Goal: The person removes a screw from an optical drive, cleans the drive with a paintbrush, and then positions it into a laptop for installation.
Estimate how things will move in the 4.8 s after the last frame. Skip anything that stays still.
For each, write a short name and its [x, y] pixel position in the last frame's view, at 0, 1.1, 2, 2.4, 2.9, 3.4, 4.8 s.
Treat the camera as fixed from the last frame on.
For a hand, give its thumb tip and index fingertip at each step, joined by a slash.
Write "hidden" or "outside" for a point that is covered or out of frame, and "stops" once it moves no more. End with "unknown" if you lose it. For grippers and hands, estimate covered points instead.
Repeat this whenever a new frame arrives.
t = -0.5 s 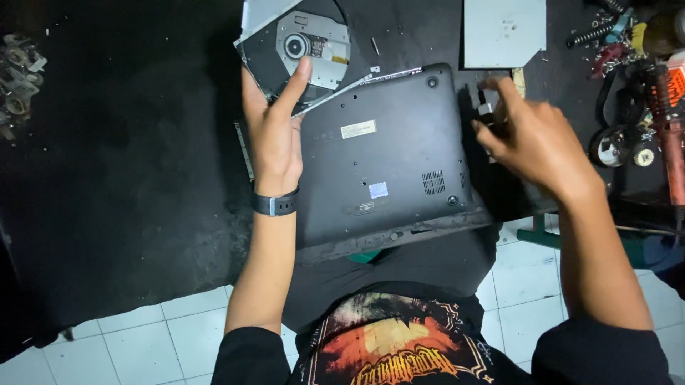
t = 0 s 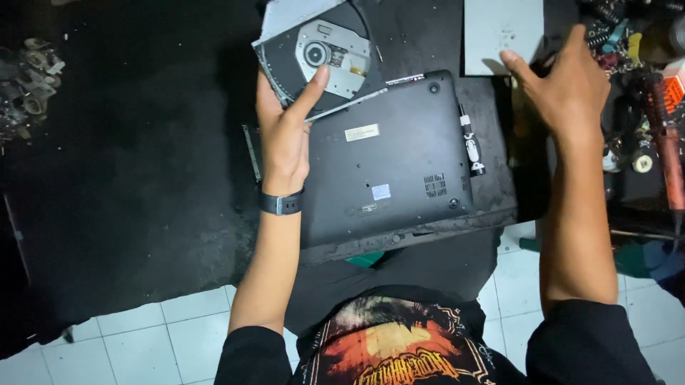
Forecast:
slim optical drive: [319, 59] [330, 66] [389, 91] [389, 93] [388, 92] [386, 92] [397, 95]
grey metal drive cover: [503, 34] [424, 53] [394, 90] [391, 93] [389, 93] [386, 93] [400, 97]
left hand: [324, 74]/[293, 41] [302, 67]/[304, 39] [362, 85]/[365, 57] [359, 85]/[366, 55] [360, 84]/[365, 58] [358, 85]/[367, 59] [377, 109]/[380, 90]
right hand: [507, 54]/[566, 43] [487, 39]/[495, 3] [435, 60]/[427, 48] [429, 63]/[421, 53] [429, 63]/[421, 51] [423, 60]/[417, 49] [438, 100]/[426, 87]

